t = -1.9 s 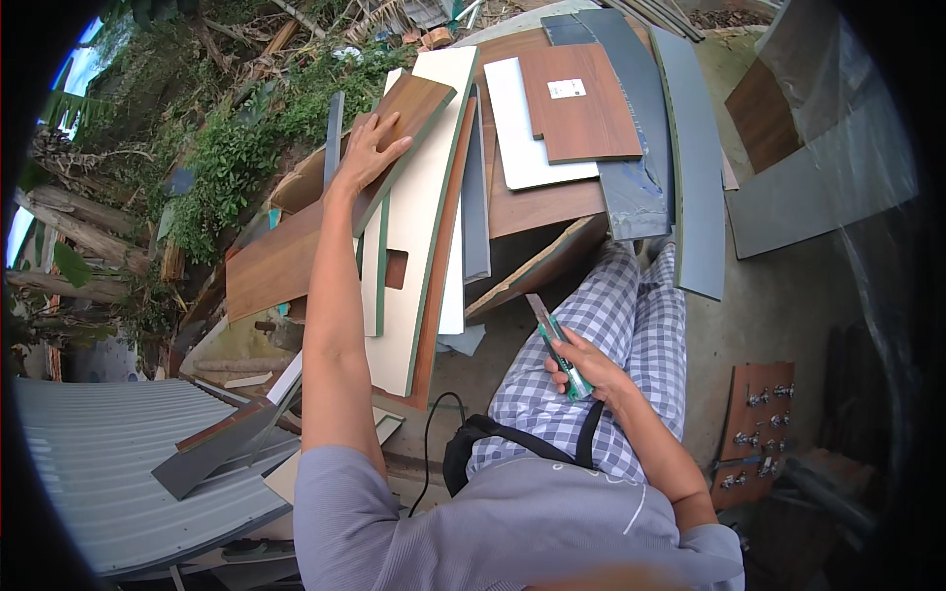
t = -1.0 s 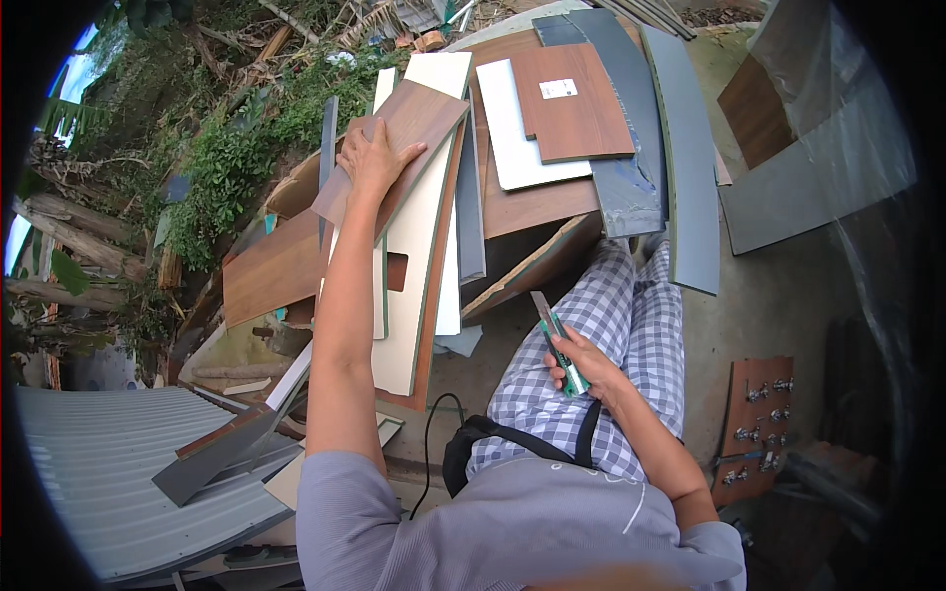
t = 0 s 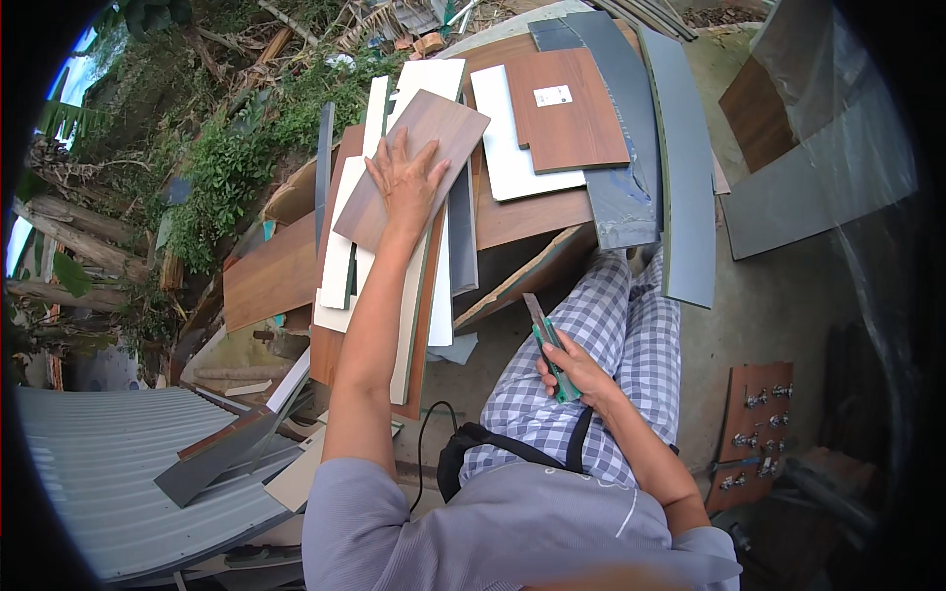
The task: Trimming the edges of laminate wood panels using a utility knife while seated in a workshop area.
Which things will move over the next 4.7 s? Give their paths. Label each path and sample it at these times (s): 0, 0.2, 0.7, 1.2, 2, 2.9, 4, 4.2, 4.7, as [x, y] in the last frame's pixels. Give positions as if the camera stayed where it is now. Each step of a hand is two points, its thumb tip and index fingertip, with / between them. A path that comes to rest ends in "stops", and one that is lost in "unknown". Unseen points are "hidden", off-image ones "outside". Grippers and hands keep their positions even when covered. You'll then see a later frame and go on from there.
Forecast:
short brown woodgrain panel: [412, 171] [425, 172] [380, 169] [363, 172] [334, 184] [318, 197] [316, 205] stops
left hand: [453, 170]/[425, 139] [474, 185]/[453, 144] [425, 166]/[397, 133] [397, 159]/[378, 132] [386, 172]/[368, 152] [342, 181]/[333, 165] [331, 197]/[320, 196] [334, 197]/[323, 196] [314, 207]/[311, 206]

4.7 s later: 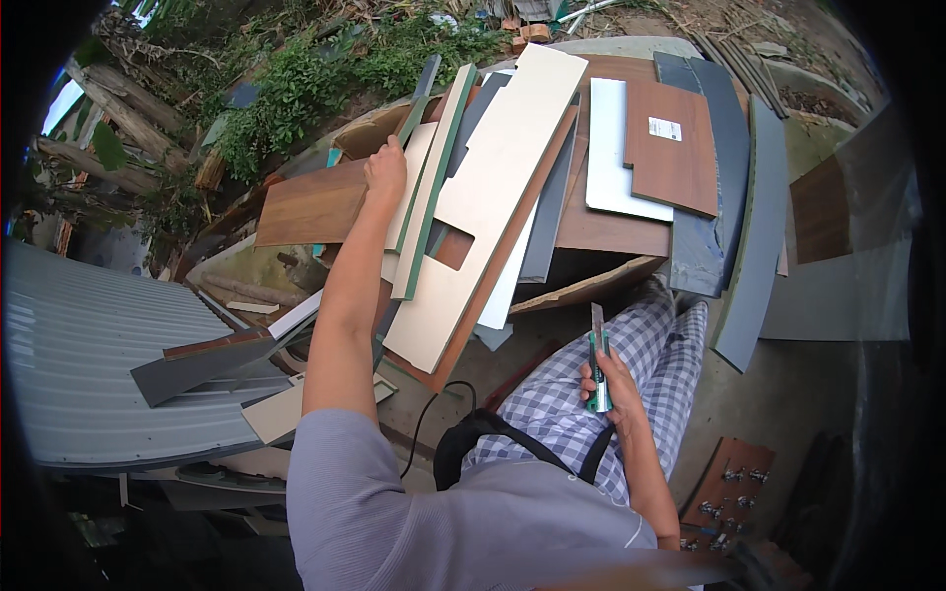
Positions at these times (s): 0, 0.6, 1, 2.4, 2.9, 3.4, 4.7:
green and black utility knife: [599, 362] [598, 361] [601, 362] [621, 378] [678, 348] stops
short brown woodgrain panel: [396, 151] [388, 158] [362, 186] stops
left hand: [394, 149]/[390, 148] [392, 160]/[384, 162] [391, 162]/[386, 172] [602, 212]/[610, 214] [640, 260]/[647, 255] [687, 291]/[660, 263] [727, 351]/[735, 325]
right hand: [600, 351]/[595, 350] [600, 351]/[594, 350] [601, 350]/[596, 349] [614, 382]/[618, 359] [666, 356]/[670, 334] stops

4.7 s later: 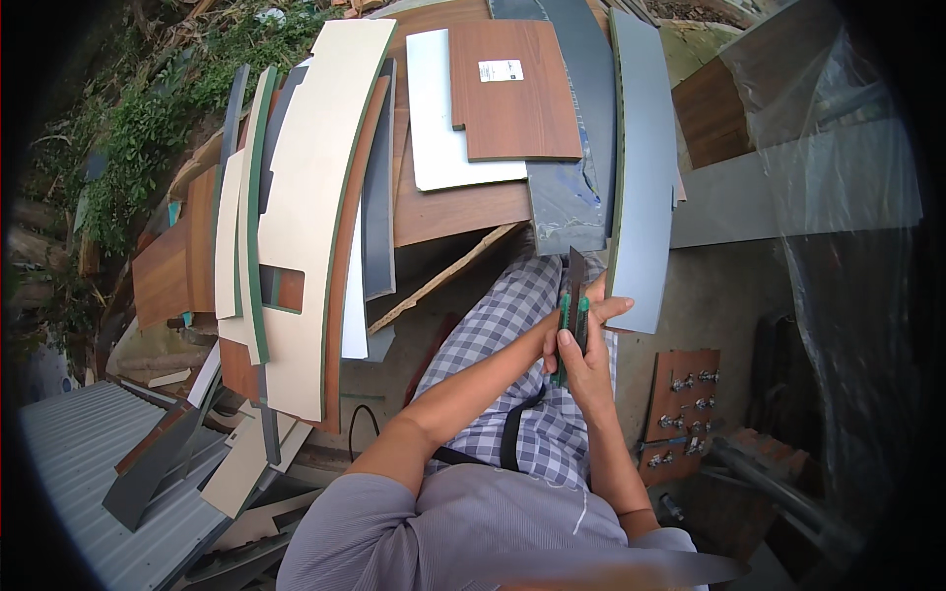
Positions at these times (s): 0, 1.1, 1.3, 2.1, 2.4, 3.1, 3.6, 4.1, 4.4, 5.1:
green and black utility knife: [572, 313] [653, 290] [654, 293] [627, 289] [618, 277] [632, 269] [641, 310] [572, 400] [548, 396] [610, 174]
long gray laminate panel: [645, 165] [627, 232] [627, 232] [605, 217] [583, 202] [554, 202] [542, 212] [537, 227] [543, 251] [538, 238]
left hand: [630, 302]/[633, 266] [555, 322]/[543, 302] [554, 327]/[540, 307] [539, 337]/[523, 314] [532, 334]/[518, 313] [497, 302]/[547, 309] [561, 314]/[594, 322] [529, 304]/[541, 324] [520, 306]/[532, 333] [511, 334]/[524, 357]
right hand: [561, 331]/[561, 304] [656, 286]/[647, 268] [659, 290]/[652, 270] [626, 292]/[620, 267] [615, 282]/[608, 256] [629, 272]/[618, 259] [654, 313]/[649, 287] [590, 414]/[577, 383] [574, 412]/[535, 399] [634, 199]/[605, 164]

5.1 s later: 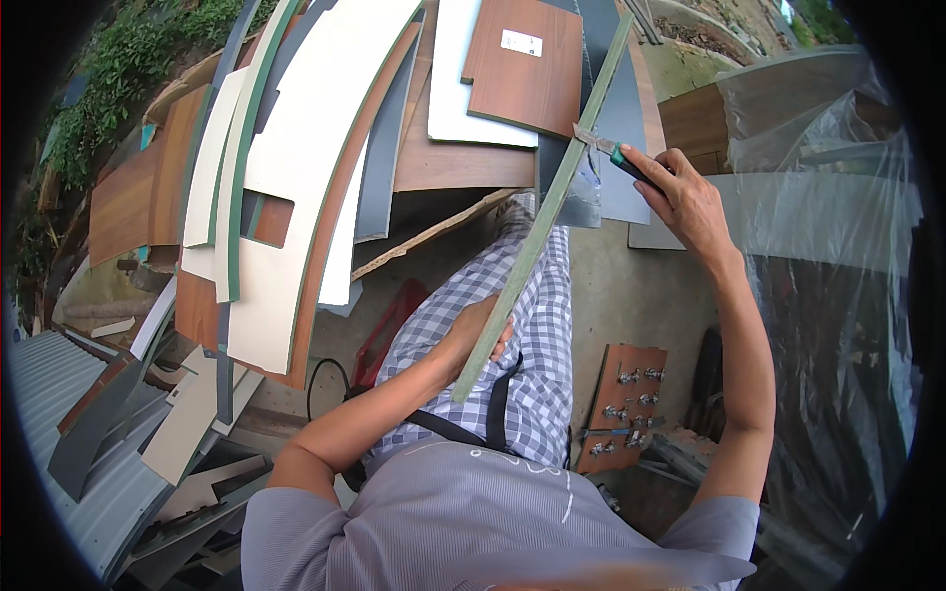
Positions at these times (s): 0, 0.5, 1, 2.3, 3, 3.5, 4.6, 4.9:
green and black utility knife: [627, 160] [658, 62] [653, 68] [543, 398] [533, 356] [562, 242] [597, 6] outside
long gray laminate panel: [551, 204] [556, 202] [544, 198] [516, 221] [502, 213] [495, 226] [472, 172] [471, 169]
left hand: [502, 297]/[511, 322] [499, 306]/[508, 334] [469, 286]/[507, 311] [473, 260]/[479, 236] [450, 265]/[461, 240] [446, 279]/[455, 253] [415, 305]/[430, 319] [415, 312]/[412, 344]
right hand: [643, 187]/[626, 149] [664, 79]/[658, 51] [656, 79]/[658, 63] [540, 420]/[540, 401] [553, 372]/[535, 365] [573, 272]/[566, 241] [610, 22]/[605, 2] [598, 4]/outside

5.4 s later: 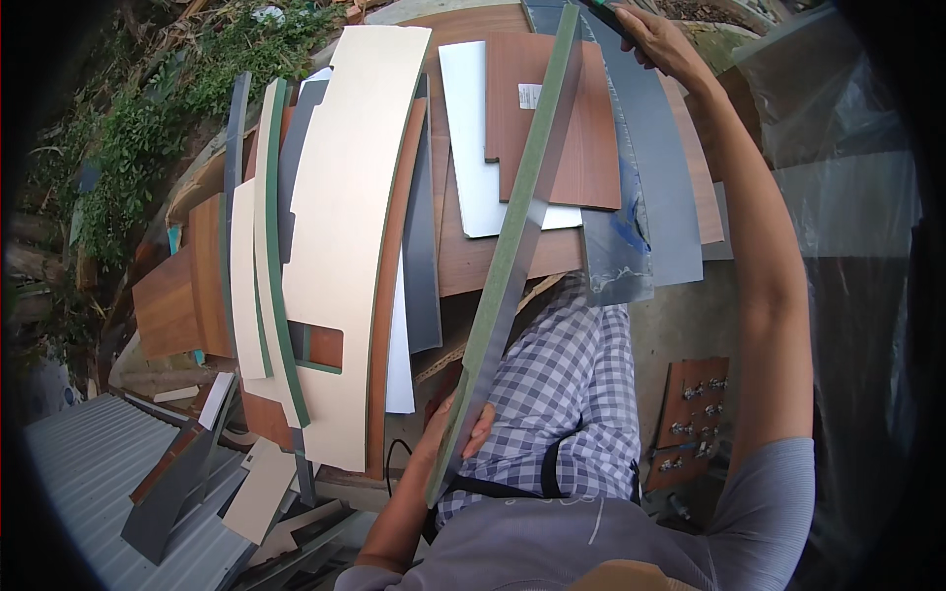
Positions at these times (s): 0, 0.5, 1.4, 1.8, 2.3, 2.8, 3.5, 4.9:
green and black utility knife: [609, 18] [617, 80] [616, 374] [596, 472] [617, 432] [624, 409] [609, 354] [622, 186]
long gray laminate panel: [513, 247] [511, 248] [518, 311] [552, 312] [545, 298] [542, 245] [481, 225] [479, 193]
left hand: [471, 397]/[477, 422] [471, 403]/[483, 413] [511, 351]/[571, 349] [538, 360]/[594, 350] [538, 359]/[586, 343] [484, 337]/[494, 336] [448, 315]/[443, 312] [503, 317]/[477, 276]
right hand: [617, 18]/[613, 22] [626, 80]/[620, 78] [615, 382]/[615, 347] [610, 479]/[602, 452] [631, 446]/[625, 419] [632, 421]/[628, 393] [606, 377]/[605, 341] [628, 284]/[647, 260]

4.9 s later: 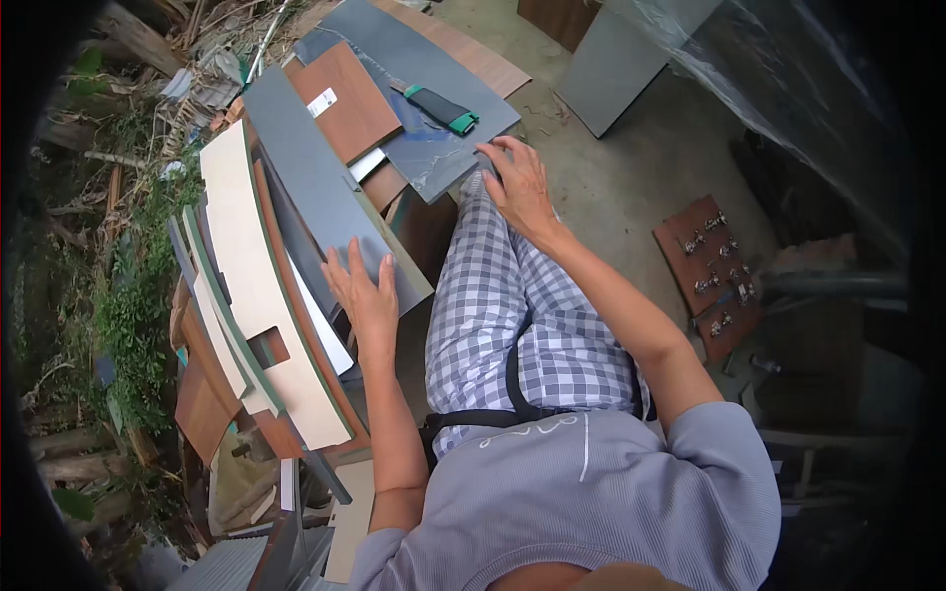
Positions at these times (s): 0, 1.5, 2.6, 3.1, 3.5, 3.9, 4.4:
long gray laminate panel: [325, 186] [305, 189] stops
left hand: [389, 259]/[354, 240] [412, 240]/[384, 210] [625, 82]/[605, 73] [730, 254]/[720, 228] [734, 255]/[723, 239] [764, 264]/[755, 245] [799, 254]/[795, 234]
right hand: [487, 175]/[483, 146] [618, 250]/[621, 231] [711, 219]/[702, 225] [730, 368]/[721, 369] [739, 386]/[733, 384] [745, 365]/[738, 359] [642, 383]/[636, 376]

